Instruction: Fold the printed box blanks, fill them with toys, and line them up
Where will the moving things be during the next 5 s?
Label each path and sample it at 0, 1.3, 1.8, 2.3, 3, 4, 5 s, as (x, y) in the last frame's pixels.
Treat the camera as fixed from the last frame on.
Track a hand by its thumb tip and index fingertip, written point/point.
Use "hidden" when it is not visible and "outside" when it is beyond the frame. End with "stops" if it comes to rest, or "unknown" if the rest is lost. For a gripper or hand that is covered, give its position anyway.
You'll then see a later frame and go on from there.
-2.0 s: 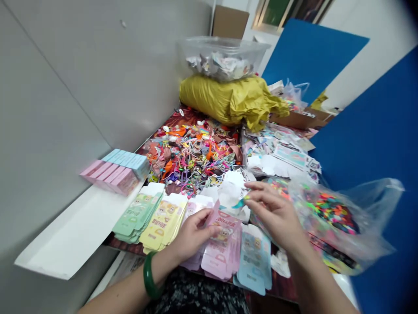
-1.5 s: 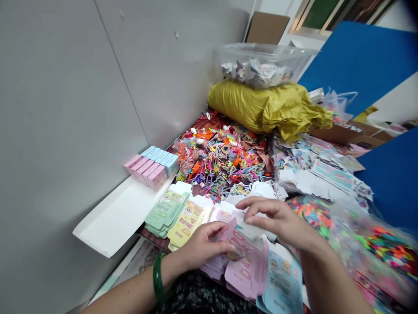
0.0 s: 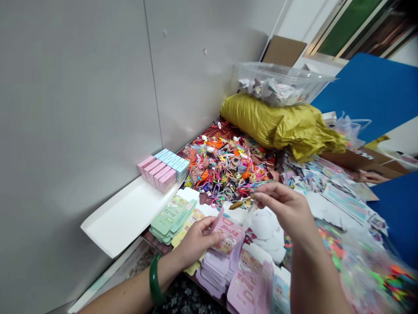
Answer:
pink printed box: (227, 235) (225, 241) (218, 223) (211, 232) (211, 233) (210, 234) (170, 183)
left hand: (228, 237)/(228, 226) (221, 252)/(218, 245) (216, 233)/(215, 222) (210, 240)/(213, 228) (212, 230)/(215, 222) (204, 239)/(212, 234) (173, 190)/(174, 187)
right hand: (256, 194)/(256, 194) (205, 197)/(205, 193) (237, 224)/(237, 221) (224, 229)/(224, 227) (214, 229)/(214, 225) (221, 244)/(217, 235) (243, 237)/(240, 231)

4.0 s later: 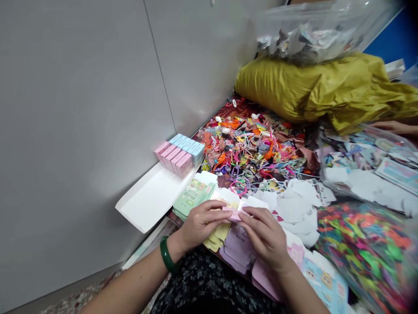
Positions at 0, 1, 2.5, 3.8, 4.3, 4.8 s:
pink printed box: (232, 215) (188, 166) stops
purple printed box: (238, 243) (238, 243) (252, 223) (279, 242) (275, 245) (298, 254)
left hand: (225, 219)/(233, 214) (189, 173)/(190, 170) (219, 209)/(213, 186) (271, 266)/(279, 240) (267, 235)/(251, 205) (277, 254)/(271, 224)
right hand: (243, 224)/(238, 216) (267, 219)/(263, 212) (263, 222)/(266, 228) (286, 240)/(282, 216) (269, 225)/(264, 214) (280, 229)/(281, 211)

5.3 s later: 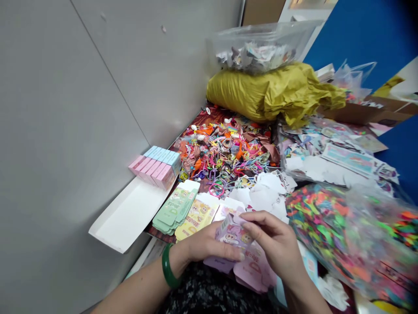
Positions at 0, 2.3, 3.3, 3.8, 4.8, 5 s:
purple printed box: (232, 237) (233, 212) (250, 225) (255, 218) (242, 218) (243, 219)
colorful printed card: hidden (331, 121) (258, 211) hidden hidden hidden
white die-cut card: hidden hidden (290, 161) (299, 174) hidden hidden
left hand: (242, 260)/(248, 238) (233, 210)/(227, 195) (248, 227)/(245, 208) (254, 225)/(251, 206) (243, 220)/(234, 205) (246, 220)/(236, 205)
right hand: (243, 223)/(240, 221) (342, 116)/(342, 123) (295, 149)/(296, 154) (317, 167)/(315, 165) (387, 220)/(386, 225) (402, 226)/(402, 231)

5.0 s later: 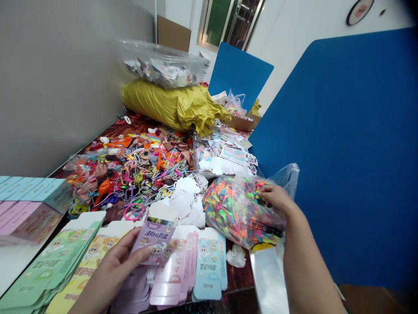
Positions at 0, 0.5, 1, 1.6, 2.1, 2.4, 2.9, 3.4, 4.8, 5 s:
purple printed box: (153, 242) (157, 241) (160, 244) (152, 246) (140, 271) (118, 272) (104, 259) (108, 258) (117, 263) (122, 269)
small neon yellow toy: hidden hidden (262, 185) (154, 220) hidden hidden hidden hidden hidden hidden
pink cord bracelet: (133, 213) (133, 213) (133, 213) (130, 213) (128, 214) (127, 214) (100, 197) (111, 233) (117, 243) (129, 250)
small green toy: hidden hidden hidden hidden hidden hidden hidden hidden (126, 245) (138, 253)
left hand: (152, 242)/(150, 227) (155, 242)/(153, 227) (158, 245)/(159, 227) (150, 257)/(152, 234) (133, 299)/(141, 265) (111, 297)/(121, 264) (100, 271)/(110, 247) (107, 270)/(113, 251) (118, 272)/(121, 248) (126, 280)/(128, 254)
right hand: (259, 195)/(260, 198) (261, 191)/(262, 193) (257, 184)/(258, 187) (156, 233)/(152, 232) (138, 207)/(134, 209) (135, 203)/(132, 206) (110, 187)/(125, 184) (118, 202)/(121, 204) (124, 260)/(107, 258) (143, 258)/(134, 251)

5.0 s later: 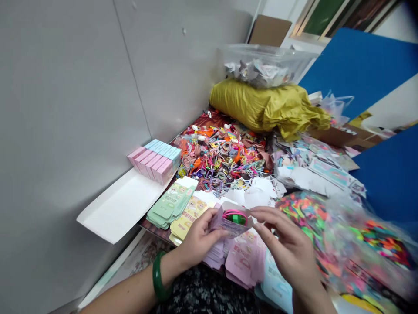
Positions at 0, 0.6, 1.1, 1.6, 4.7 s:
purple printed box: (231, 223) (255, 243) (256, 240) (253, 249) (134, 171)
left hand: (229, 233)/(229, 215) (252, 255)/(254, 241) (256, 242)/(261, 236) (248, 247)/(257, 249) (142, 175)/(128, 162)
right hand: (254, 225)/(248, 215) (280, 250)/(276, 241) (269, 247)/(265, 245) (269, 265)/(266, 253) unknown

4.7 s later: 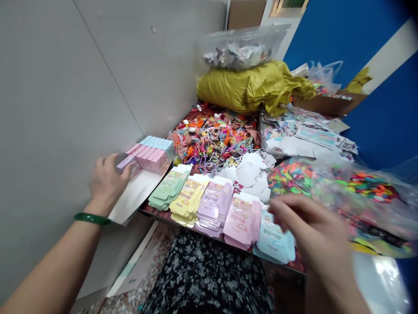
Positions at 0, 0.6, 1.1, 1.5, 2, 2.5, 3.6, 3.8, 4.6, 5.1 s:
purple printed box: (215, 201) (215, 201) (215, 201) (218, 198) (236, 217) (245, 220) (241, 216) (237, 216) (240, 217) (236, 224)
left hand: (134, 165)/(120, 156) (208, 221)/(214, 203) (210, 221)/(214, 205) (211, 202)/(213, 190) (239, 228)/(249, 210) (246, 209)/(230, 183) (245, 224)/(248, 217) (245, 232)/(249, 222) (246, 236)/(250, 224) (246, 217)/(247, 212)

